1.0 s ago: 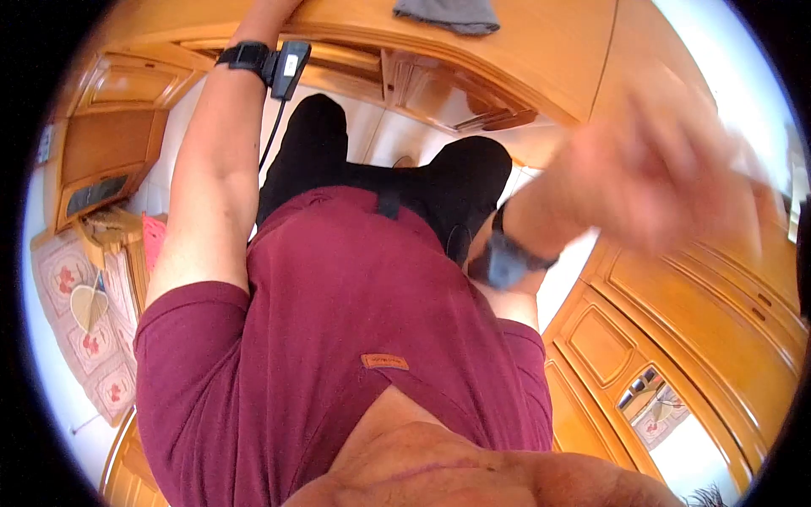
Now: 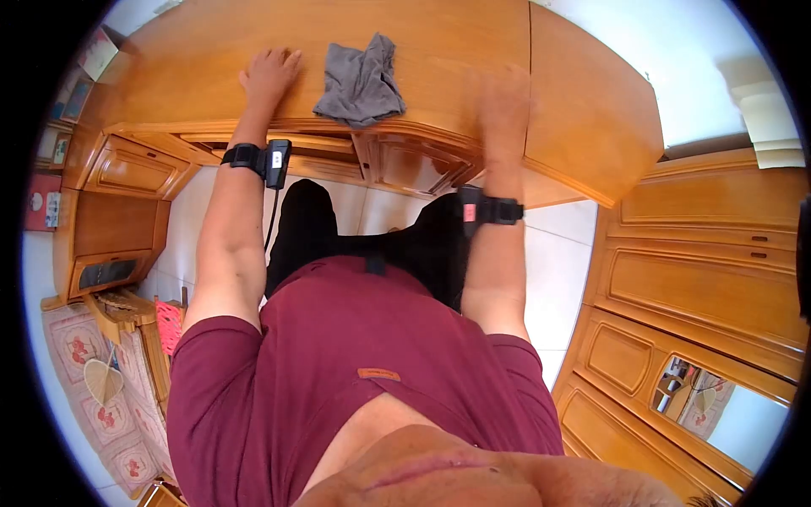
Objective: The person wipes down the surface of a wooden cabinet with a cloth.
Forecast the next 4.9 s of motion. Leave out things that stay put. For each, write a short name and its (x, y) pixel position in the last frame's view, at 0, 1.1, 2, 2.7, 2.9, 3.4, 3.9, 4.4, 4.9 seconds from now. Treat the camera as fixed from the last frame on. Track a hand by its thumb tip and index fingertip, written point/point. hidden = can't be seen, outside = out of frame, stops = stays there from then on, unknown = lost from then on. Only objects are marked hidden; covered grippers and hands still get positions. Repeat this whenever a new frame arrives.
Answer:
gray cleaning cloth: (360, 84) (374, 69) (343, 53) (344, 81) (331, 69) (320, 44) (314, 40) (358, 52) (275, 78)
left hand: (299, 61)/(287, 48) (393, 84)/(398, 77) (332, 40)/(326, 30) (330, 90)/(330, 77) (312, 59)/(306, 44) (310, 61)/(302, 41) (308, 49)/(302, 34) (354, 71)/(343, 53) (265, 104)/(257, 88)
right hand: (485, 75)/(506, 68) (501, 100)/(520, 90) stops

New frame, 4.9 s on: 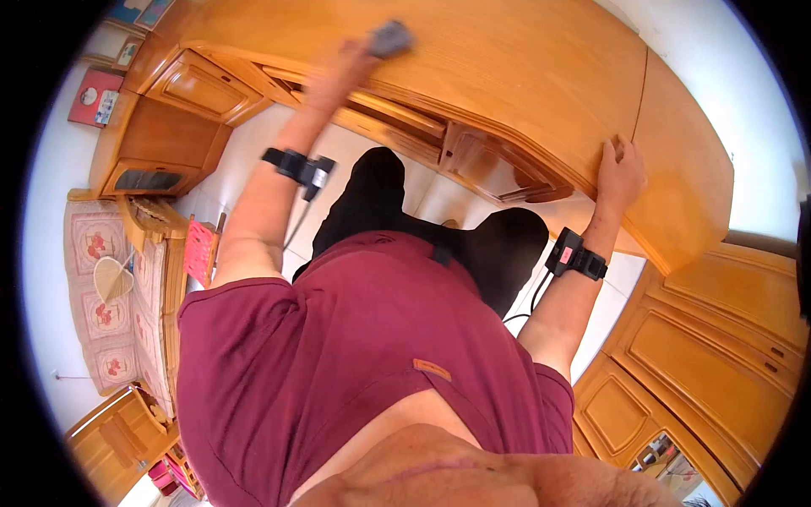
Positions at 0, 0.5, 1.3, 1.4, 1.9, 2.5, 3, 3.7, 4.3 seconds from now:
gray cleaning cloth: (388, 39) (367, 39) (249, 35) (246, 41) (303, 66) (245, 48) (265, 62) (335, 83) (361, 92)
left hand: (373, 63)/(369, 44) (362, 59)/(350, 43) (251, 39)/(242, 44) (251, 43)/(243, 48) (316, 70)/(291, 65) (244, 47)/(242, 56) (264, 58)/(267, 58) (332, 75)/(335, 71) (360, 82)/(372, 80)

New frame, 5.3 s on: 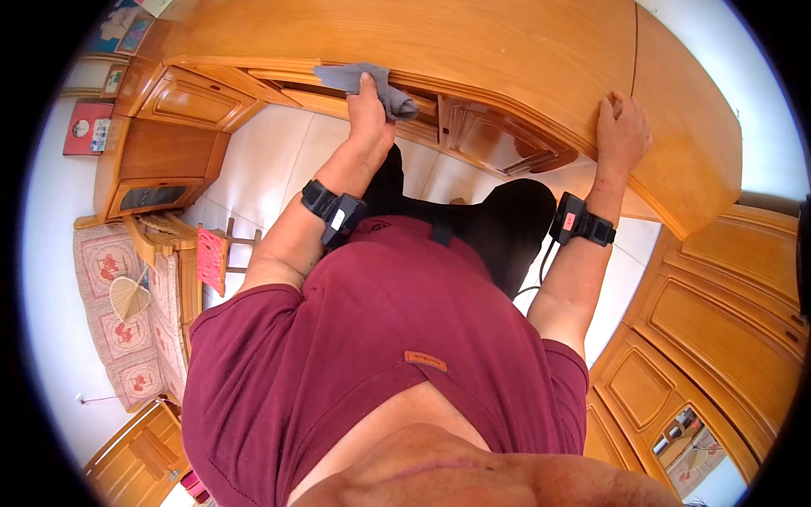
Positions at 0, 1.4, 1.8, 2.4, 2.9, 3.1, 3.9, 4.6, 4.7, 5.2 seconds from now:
gray cleaning cloth: (367, 86) (521, 146) (526, 104) (300, 36) (515, 68) (489, 44) outside (687, 187) (684, 208) (494, 51)
left hand: (358, 74)/(376, 72) (523, 162)/(518, 144) (485, 111)/(508, 84) (300, 49)/(290, 42) (526, 63)/(521, 47) (462, 20)/(468, 5) (393, 9)/outside (390, 9)/outside stops
right hand: (607, 101)/(617, 94) (606, 102)/(613, 95) (606, 102)/(614, 96) (614, 105)/(622, 100) (614, 107)/(621, 103) (614, 105)/(619, 102) (421, 28)/(438, 6) (664, 201)/(679, 186) (659, 219)/(679, 208) (477, 98)/(478, 71)

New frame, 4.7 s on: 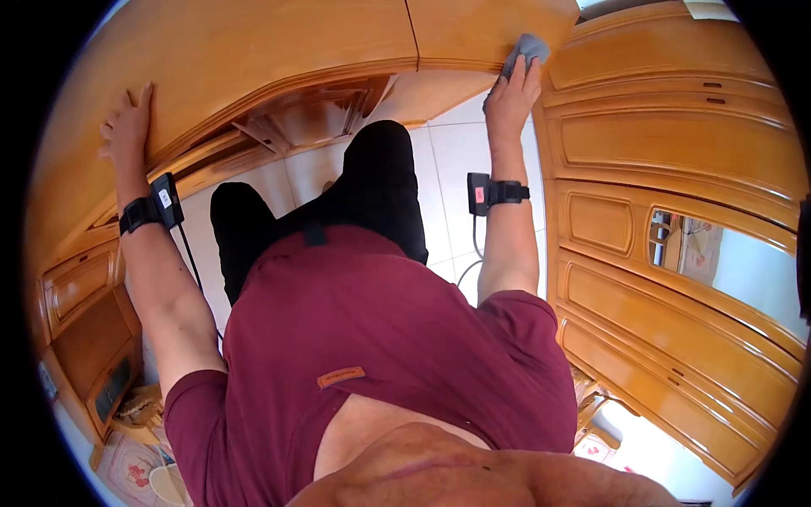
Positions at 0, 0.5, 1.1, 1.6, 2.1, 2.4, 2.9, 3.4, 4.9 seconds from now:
gray cleaning cloth: (526, 53) (250, 51) (477, 40) (236, 83) (318, 63) (279, 70) (252, 82) (294, 71) (455, 43)
right hand: (502, 78)/(516, 57) (252, 106)/(237, 83) (454, 72)/(454, 44) (252, 125)/(231, 116) (327, 102)/(305, 92) (288, 112)/(265, 105) (270, 118)/(252, 116) (311, 106)/(293, 101) (440, 76)/(458, 49)

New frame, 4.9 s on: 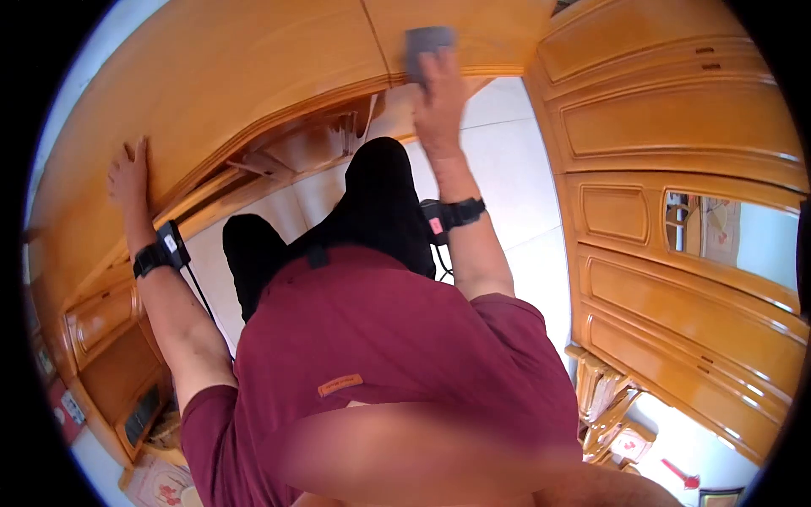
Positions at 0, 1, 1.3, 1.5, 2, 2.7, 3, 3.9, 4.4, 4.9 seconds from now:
gray cleaning cloth: (428, 51) (526, 42) (525, 38) (528, 30) (537, 15) (220, 83) (273, 42) (354, 7) (241, 52) outside
right hand: (412, 89)/(424, 58) (517, 59)/(532, 46) (519, 46)/(538, 36) (524, 32)/(543, 28) (528, 25)/(540, 17) (233, 106)/(221, 83) (294, 60)/(277, 49) (352, 35)/(350, 25) (259, 70)/(248, 63) (465, 13)/(459, 1)

